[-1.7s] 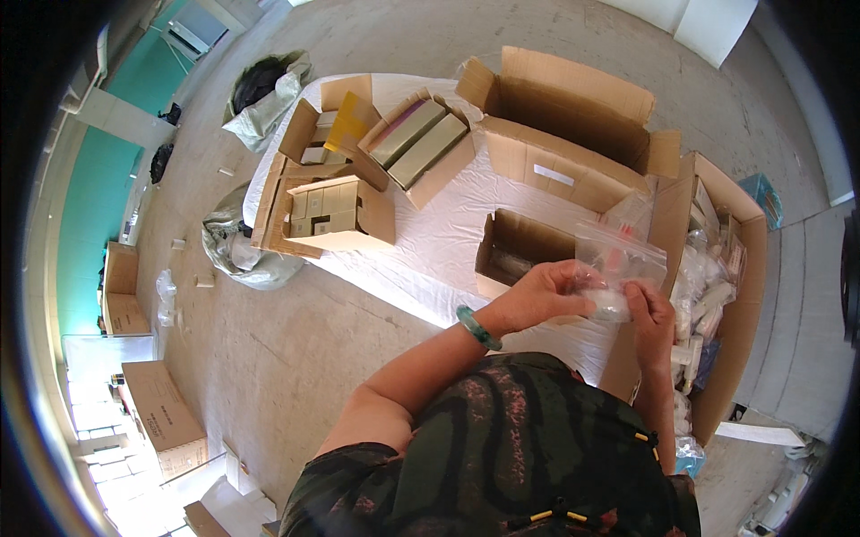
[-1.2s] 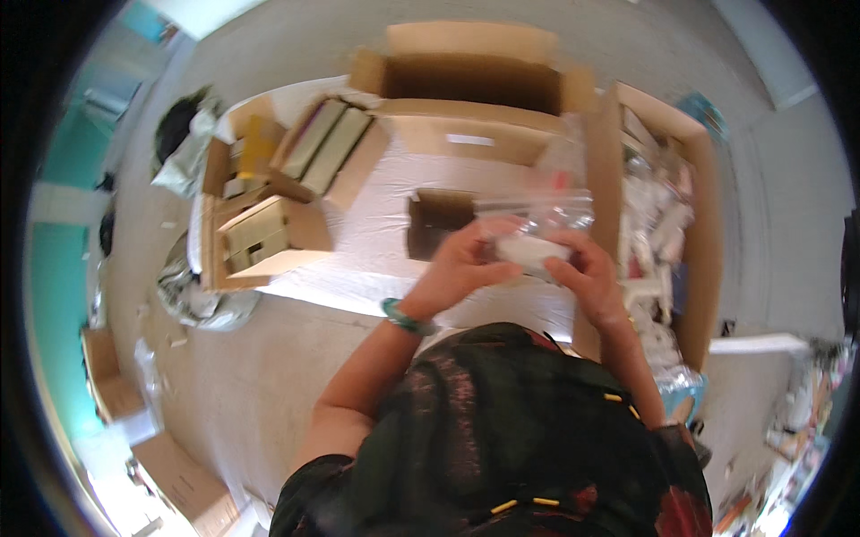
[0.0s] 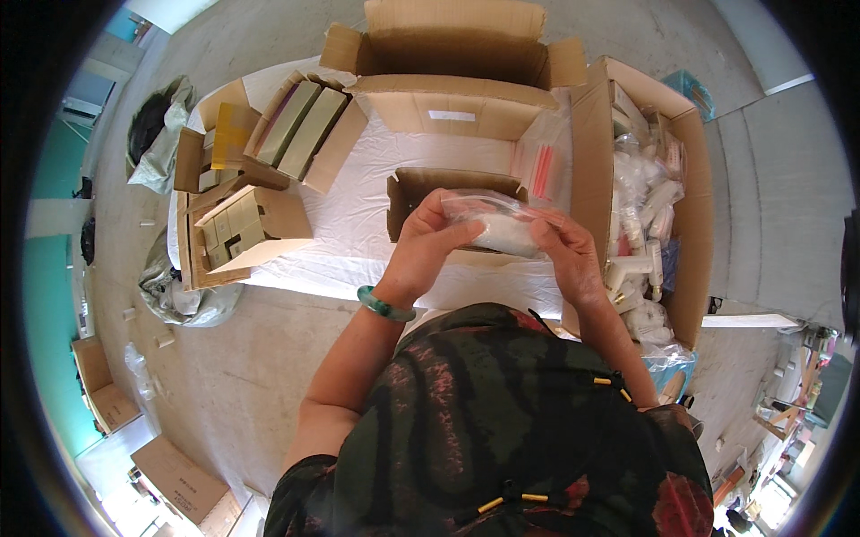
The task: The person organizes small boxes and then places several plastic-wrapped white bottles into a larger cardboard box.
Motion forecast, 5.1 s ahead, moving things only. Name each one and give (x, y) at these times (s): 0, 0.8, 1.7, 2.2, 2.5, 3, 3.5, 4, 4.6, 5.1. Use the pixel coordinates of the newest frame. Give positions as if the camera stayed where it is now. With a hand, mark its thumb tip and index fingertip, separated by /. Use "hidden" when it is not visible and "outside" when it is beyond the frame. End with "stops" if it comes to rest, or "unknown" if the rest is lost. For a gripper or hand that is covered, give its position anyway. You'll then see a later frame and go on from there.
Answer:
white bottle in clear zip bag: (505, 235) (464, 172) (440, 222) (435, 220) (439, 221) (427, 215) stops
white bottle in clear zip bag: hidden hidden (625, 170) (625, 170) (625, 170) (625, 170) (623, 170) (646, 173) (563, 216) (518, 202)
left hand: (479, 226)/(478, 201) (447, 187)/(451, 161) (433, 225)/(432, 226) (427, 233)/(424, 231) (428, 229)/(425, 227) (426, 224)/(427, 217) (456, 215)/(460, 210) (481, 218)/(486, 212) (565, 207)/(572, 202) (519, 190)/(519, 173)
right hand: (535, 225)/(523, 214) (518, 190)/(510, 179) (575, 261)/(574, 250) (568, 254)/(568, 244) (572, 260)/(573, 251) (609, 248)/(608, 240) (621, 179)/(631, 164) (639, 184)/(640, 178) (593, 226)/(557, 219) (544, 226)/(550, 207)

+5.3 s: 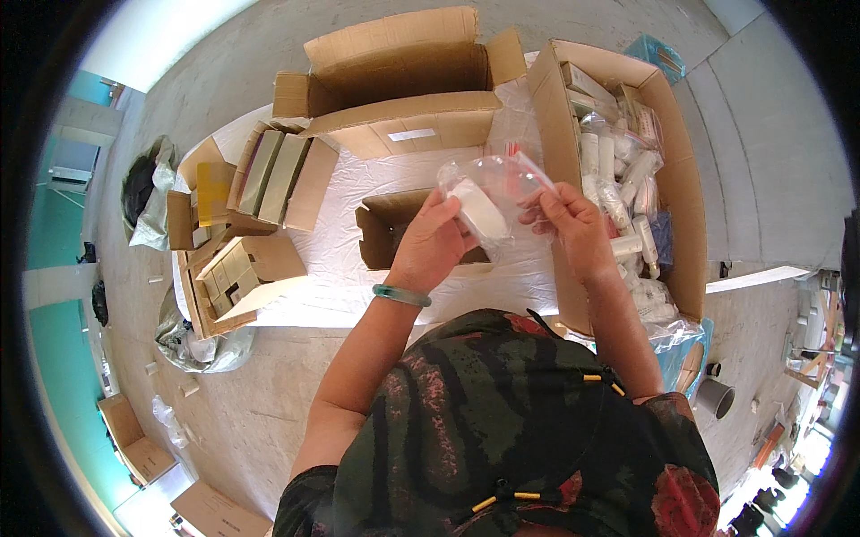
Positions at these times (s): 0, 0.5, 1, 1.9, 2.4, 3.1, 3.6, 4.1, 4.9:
white bottle in clear zip bag: (478, 209) (477, 215) (459, 218) (467, 220) (499, 238) (507, 247) (500, 244) (502, 238) (494, 254)
left hand: (455, 196)/(470, 180) (483, 211)/(486, 191) (458, 212)/(464, 191) (455, 205)/(463, 191) (469, 228)/(481, 219) (477, 234)/(488, 224) (465, 237)/(471, 224) (482, 247)/(476, 222) (462, 235)/(473, 217)
right hand: (543, 198)/(530, 203) (605, 174)/(588, 176) (584, 194)/(578, 175) (606, 206)/(578, 180) (523, 228)/(510, 224) (529, 233)/(513, 228) (515, 255)/(514, 224) (525, 233)/(518, 225) (514, 266)/(509, 242)

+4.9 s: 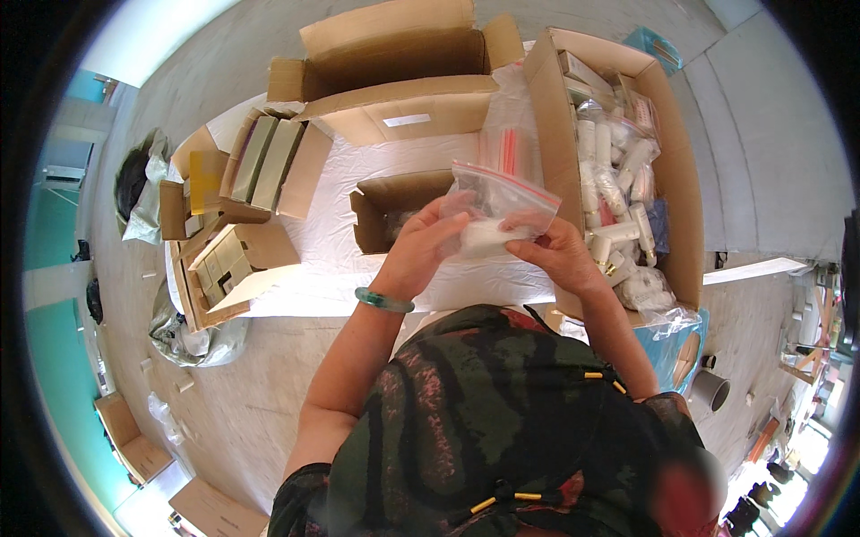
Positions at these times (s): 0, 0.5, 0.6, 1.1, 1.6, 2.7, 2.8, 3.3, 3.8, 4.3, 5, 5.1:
white bottle in clear zip bag: (490, 236) (493, 224) (489, 222) (486, 230) (494, 244) (463, 228) (463, 228) (436, 208) stops
left hand: (458, 217)/(469, 199) (476, 241)/(472, 207) (470, 232)/(466, 204) (458, 224)/(464, 208) (489, 263)/(490, 221) (458, 217)/(469, 215) (459, 217)/(469, 214) (441, 214)/(438, 206) (425, 217)/(428, 203) (470, 239)/(460, 214) (452, 256)/(453, 241) (455, 251)/(453, 235)
right hand: (511, 249)/(506, 224) (519, 215)/(509, 213) (515, 219)/(506, 210) (516, 218)/(509, 213) (508, 222)/(505, 223) (559, 255)/(558, 244) (555, 259)/(554, 248) (543, 263)/(541, 252) (601, 231)/(602, 221) (651, 202)/(653, 194) (620, 148)/(615, 135) (628, 143)/(627, 133)

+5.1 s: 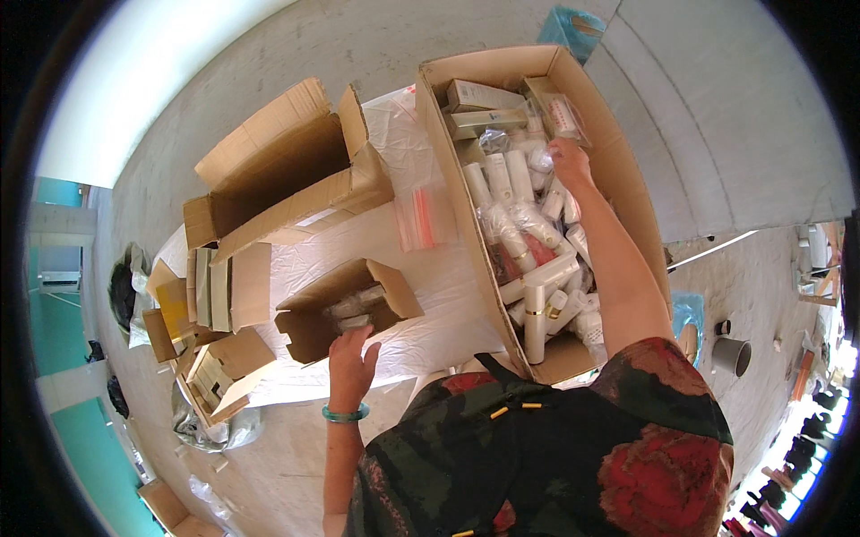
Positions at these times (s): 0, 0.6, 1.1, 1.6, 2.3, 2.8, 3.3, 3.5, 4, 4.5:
white bottle in clear zip bag: (542, 160) (471, 275) (389, 321) (361, 346) (367, 336) (369, 331) (383, 319) (356, 320) (380, 326) (377, 333)
left hand: (376, 345)/(371, 330) (423, 309)/(439, 299) (395, 345)/(407, 309) (340, 342)/(371, 315) (365, 335)/(369, 309) (377, 345)/(366, 312) (386, 334)/(390, 311) (365, 325)/(372, 298) (378, 348)/(376, 306) (358, 348)/(356, 315)
right hand: (552, 156)/(548, 145) (496, 238)/(491, 236) (422, 315)/(416, 296) (433, 297)/(431, 287) (403, 352)/(395, 336) (394, 354)/(388, 326) (398, 339)/(389, 305) (390, 348)/(382, 314) (405, 333)/(399, 308) (410, 327)/(404, 312)

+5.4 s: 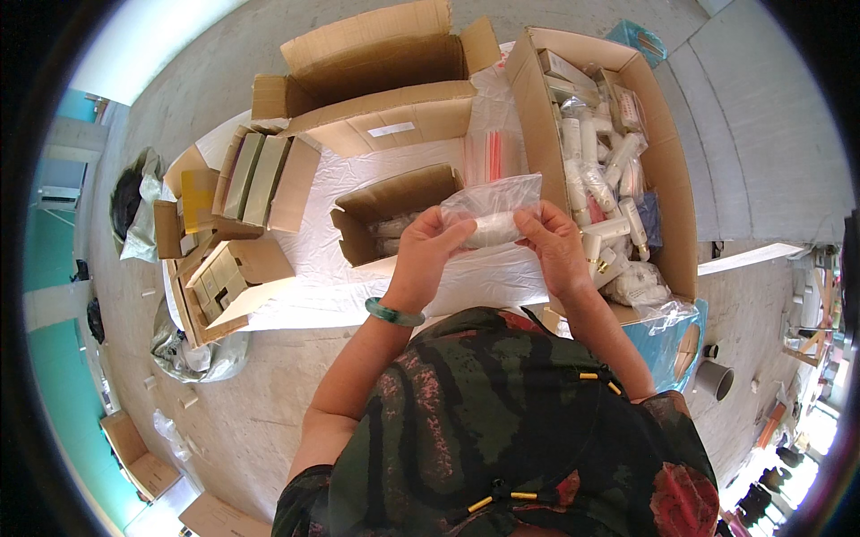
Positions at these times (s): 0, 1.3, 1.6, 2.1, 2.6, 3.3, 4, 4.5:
white bottle in clear zip bag: (492, 230) (480, 235) (476, 241) (476, 249) (456, 281) (432, 230) (435, 224) (438, 230)
left hand: (464, 223)/(466, 221) (454, 227)/(458, 212) (448, 234)/(447, 211) (449, 234)/(455, 229) (457, 298)/(469, 268) (429, 236)/(431, 218) (428, 229)/(429, 230) (419, 235)/(418, 224)
right hand: (521, 213)/(516, 219) (510, 229)/(507, 224) (504, 234)/(495, 227) (507, 233)/(500, 233) (485, 273)/(481, 262) (559, 256)/(569, 228) (551, 266)/(558, 241) (546, 265)/(553, 245)

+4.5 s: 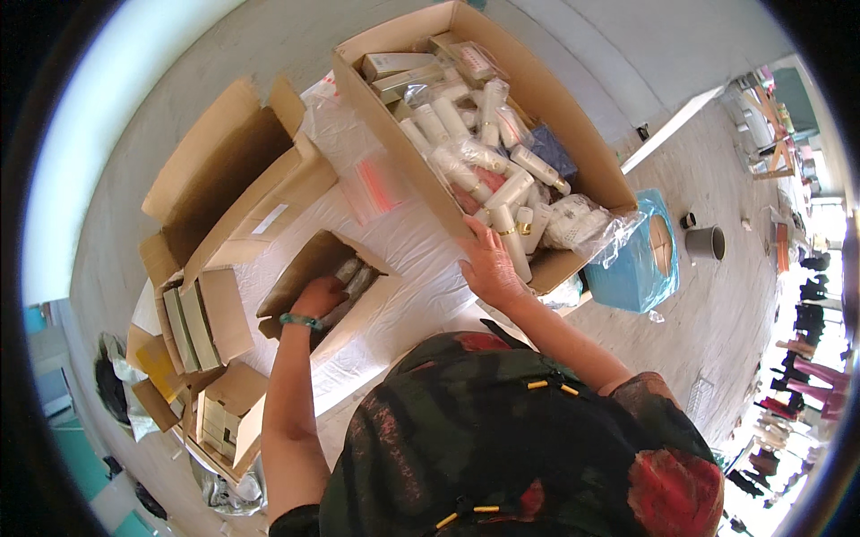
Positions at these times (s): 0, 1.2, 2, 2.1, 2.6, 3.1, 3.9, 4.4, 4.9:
white bottle in clear zip bag: (511, 126) (501, 121) (387, 220) (361, 259) (303, 341) (297, 348) (326, 353) (339, 343) (348, 359)
left hand: (346, 298)/(340, 287) (365, 310)/(360, 299) (406, 270)/(376, 244) (381, 282)/(346, 258) (316, 342)/(299, 308) (300, 347)/(295, 327) (308, 347)/(307, 338) (312, 345)/(317, 325) (334, 363)/(331, 350)
right hand: (465, 263)/(460, 241) (491, 142)/(508, 116) (394, 235)/(389, 232) (387, 250)/(379, 250) (349, 299)/(335, 287) (340, 353)/(318, 314) (348, 351)/(332, 326) (359, 327)/(355, 319) (372, 346)/(353, 331)

